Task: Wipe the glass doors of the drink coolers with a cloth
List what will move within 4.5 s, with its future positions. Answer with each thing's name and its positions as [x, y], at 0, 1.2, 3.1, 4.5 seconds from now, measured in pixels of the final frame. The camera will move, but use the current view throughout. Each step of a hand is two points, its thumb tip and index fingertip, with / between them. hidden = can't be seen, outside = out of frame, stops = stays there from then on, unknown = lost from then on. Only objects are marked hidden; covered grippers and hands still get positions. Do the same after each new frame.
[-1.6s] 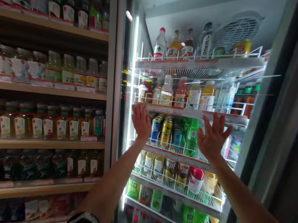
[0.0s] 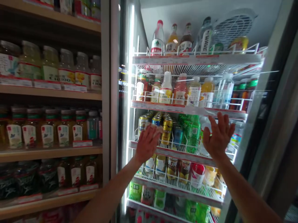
beige patterned cleaning cloth: [154, 131] [172, 112] [249, 107] [243, 116]
left hand: [150, 138]/[154, 129] [165, 118]/[172, 108] [165, 122]/[159, 104] [161, 136]/[159, 119]
right hand: [205, 128]/[208, 116] [205, 128]/[208, 118] [235, 119]/[243, 104] [219, 142]/[218, 130]

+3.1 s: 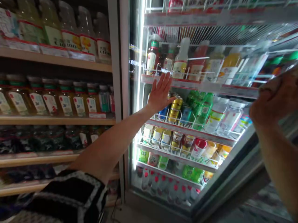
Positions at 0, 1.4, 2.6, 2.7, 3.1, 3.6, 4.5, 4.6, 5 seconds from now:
beige patterned cleaning cloth: [281, 81] [269, 92] [228, 108] [227, 105] [200, 102] [191, 115] [251, 104] [255, 109] [256, 117]
left hand: [177, 97]/[173, 77] [171, 111]/[171, 94] unknown
right hand: [257, 95]/[275, 77] [231, 119]/[233, 106] [215, 126]/[213, 115] [212, 123]/[213, 111] [195, 118]/[193, 107] [192, 123]/[185, 114] [227, 120]/[231, 107] [231, 124]/[239, 111] [233, 130]/[243, 117]

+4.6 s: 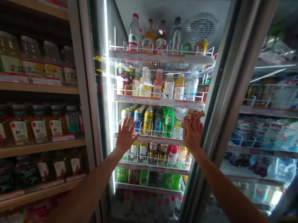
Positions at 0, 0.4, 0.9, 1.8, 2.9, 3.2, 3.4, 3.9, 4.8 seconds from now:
beige patterned cleaning cloth: [193, 118] [195, 123] [194, 146] [189, 141] [165, 132] [147, 135] [167, 131] [148, 125] [164, 113]
right hand: [184, 131]/[184, 120] [186, 135]/[187, 125] [187, 148]/[192, 139] [175, 146]/[179, 137] [156, 142]/[157, 132] [146, 145]/[143, 135] [157, 139]/[160, 129] [146, 136]/[145, 125] [162, 122]/[160, 112]

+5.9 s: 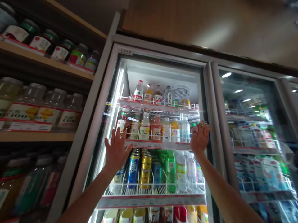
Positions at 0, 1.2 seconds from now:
beige patterned cleaning cloth: [202, 128] [145, 108]
left hand: [131, 143]/[125, 131] [109, 137]/[106, 125]
right hand: [193, 131]/[194, 123] [142, 117]/[138, 107]

